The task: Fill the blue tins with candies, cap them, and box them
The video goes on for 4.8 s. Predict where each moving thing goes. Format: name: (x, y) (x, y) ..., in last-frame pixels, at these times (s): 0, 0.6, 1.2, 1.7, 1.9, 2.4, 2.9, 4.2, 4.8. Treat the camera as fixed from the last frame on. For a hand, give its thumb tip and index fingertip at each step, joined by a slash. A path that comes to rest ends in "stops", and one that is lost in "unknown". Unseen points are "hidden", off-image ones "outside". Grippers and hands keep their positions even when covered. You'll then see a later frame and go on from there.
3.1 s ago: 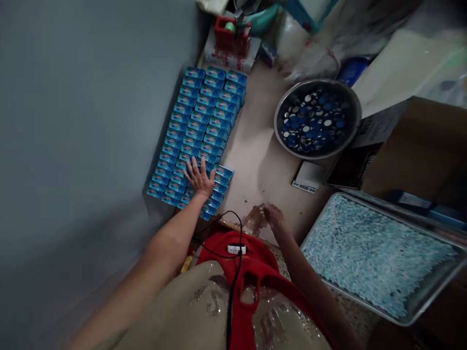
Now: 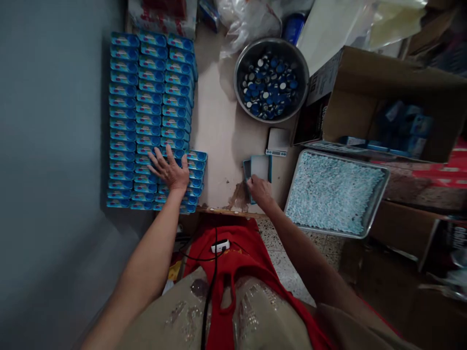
blue cardboard display tray: hidden (235, 151) (223, 151) stops
bunch of three blue candy boxes: (196, 164) (196, 164) (195, 168) (195, 165) (194, 165) (217, 139) (223, 137) (222, 129) (222, 129)
bunch of three blue candy boxes: (192, 192) (192, 192) (192, 192) (192, 192) (192, 192) (192, 192) (192, 192) (193, 195) (204, 190)
single blue candy box: (187, 207) (187, 207) hidden hidden hidden hidden hidden (190, 216) (187, 210)
left hand: (185, 155)/(166, 148) (187, 156)/(170, 148) (204, 205)/(203, 190) (203, 207)/(203, 191) (202, 205)/(202, 190) (202, 204)/(201, 189) (202, 205)/(202, 190) (192, 212)/(187, 213) (188, 209)/(184, 210)

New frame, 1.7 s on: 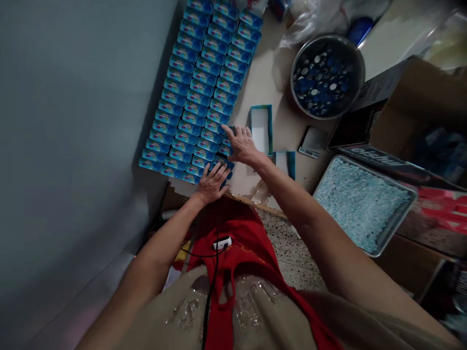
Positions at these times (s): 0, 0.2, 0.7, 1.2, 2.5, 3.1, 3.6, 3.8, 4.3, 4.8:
bunch of three blue candy boxes: (230, 142) (230, 140) (261, 119) (266, 118) (268, 110) stops
bunch of three blue candy boxes: (222, 172) (222, 172) (222, 172) (222, 172) (220, 172) (236, 167) (266, 147) (265, 143) (262, 136) (264, 134)
single blue candy box: hidden hidden hidden hidden (213, 192) (212, 184) (212, 183) (212, 182) (239, 120) (287, 30)
left hand: (228, 185)/(230, 170) (227, 184)/(230, 169) (227, 182)/(230, 168) (227, 183)/(231, 169) (214, 189)/(209, 189) (212, 184)/(207, 185) (211, 187)/(218, 181) (211, 185)/(218, 182) (231, 122)/(240, 112) (294, 41)/(289, 33)
right hand: (230, 156)/(222, 126) (232, 152)/(225, 124) (264, 133)/(257, 106) (269, 132)/(264, 106) (218, 182)/(221, 152) (236, 180)/(234, 151) (265, 161)/(256, 150) (263, 158)/(256, 139) (257, 154)/(252, 126) (257, 152)/(250, 126)

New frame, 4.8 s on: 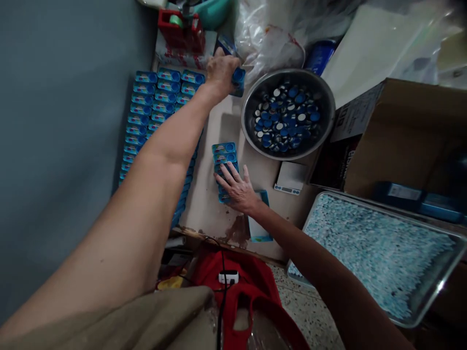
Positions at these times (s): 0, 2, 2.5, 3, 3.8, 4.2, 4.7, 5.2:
blue cardboard display tray: (227, 181) (236, 166) stops
blue cardboard display tray: (259, 218) (259, 218) (260, 216) (261, 220) (242, 235) (242, 235) (249, 238) (250, 232)
bunch of three blue candy boxes: (225, 157) (239, 142) (237, 149) stops
bunch of three blue candy boxes: (228, 183) (236, 175) stops
single blue candy box: (235, 80) (238, 93) stops
bunch of three blue candy boxes: hidden (165, 218) (165, 218) (165, 218) (168, 223) (166, 226) (252, 224) (253, 215)
left hand: (248, 86)/(242, 79) (249, 135)/(245, 123) (239, 227)/(235, 222) unknown
right hand: (227, 200)/(213, 176) (239, 190)/(239, 191) (269, 204)/(273, 200) (267, 211)/(272, 203) (168, 232)/(173, 211) (172, 234)/(166, 214) (255, 235)/(258, 214) (249, 223)/(252, 201)

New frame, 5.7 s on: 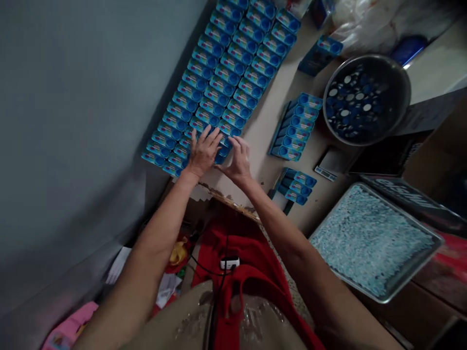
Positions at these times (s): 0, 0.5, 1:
blue cardboard display tray: (285, 193) (285, 193) (293, 209)
bunch of three blue candy boxes: (227, 146) (218, 152) (287, 212)
left hand: (218, 148)/(222, 137) (208, 149)/(212, 143) (279, 232)/(277, 208)
right hand: (216, 162)/(227, 139) (214, 164)/(217, 138) (274, 224)/(278, 209)

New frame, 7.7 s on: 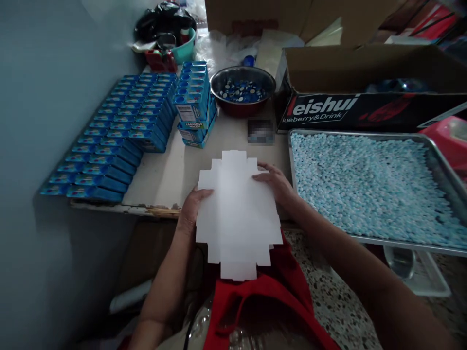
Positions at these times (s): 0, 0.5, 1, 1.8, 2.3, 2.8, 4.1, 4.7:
white and blue carton blank: (237, 213) (234, 214) (244, 218) (246, 230) (246, 231) (237, 213) (223, 198) (222, 200)
left hand: (211, 193)/(212, 184) (215, 192)/(225, 175) (225, 183)/(223, 176) (232, 181)/(232, 190) (228, 189)/(228, 187) (235, 176)/(230, 163) (236, 212)/(228, 210) (227, 219)/(223, 217)
right hand: (253, 179)/(252, 167) (249, 179)/(242, 173) (245, 177)/(238, 175) (248, 180)/(242, 190) unknown

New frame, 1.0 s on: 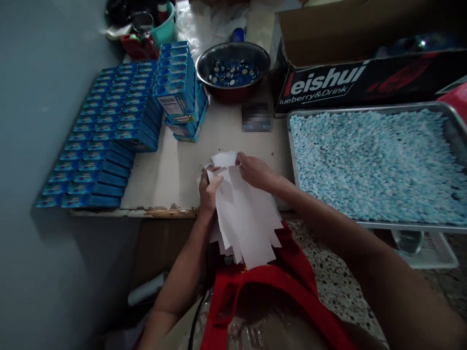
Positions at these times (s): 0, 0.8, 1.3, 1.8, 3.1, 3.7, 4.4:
white and blue carton blank: (244, 212) (247, 225) (248, 224) (238, 207) (221, 193) (221, 195) (230, 198)
left hand: (222, 178)/(220, 170) (228, 175)/(230, 184) (226, 183)/(226, 181) (231, 170)/(225, 156) (236, 206)/(228, 204) (227, 214)/(223, 212) (229, 180)/(227, 174)
right hand: (242, 169)/(235, 168) (245, 173)/(241, 183) unknown

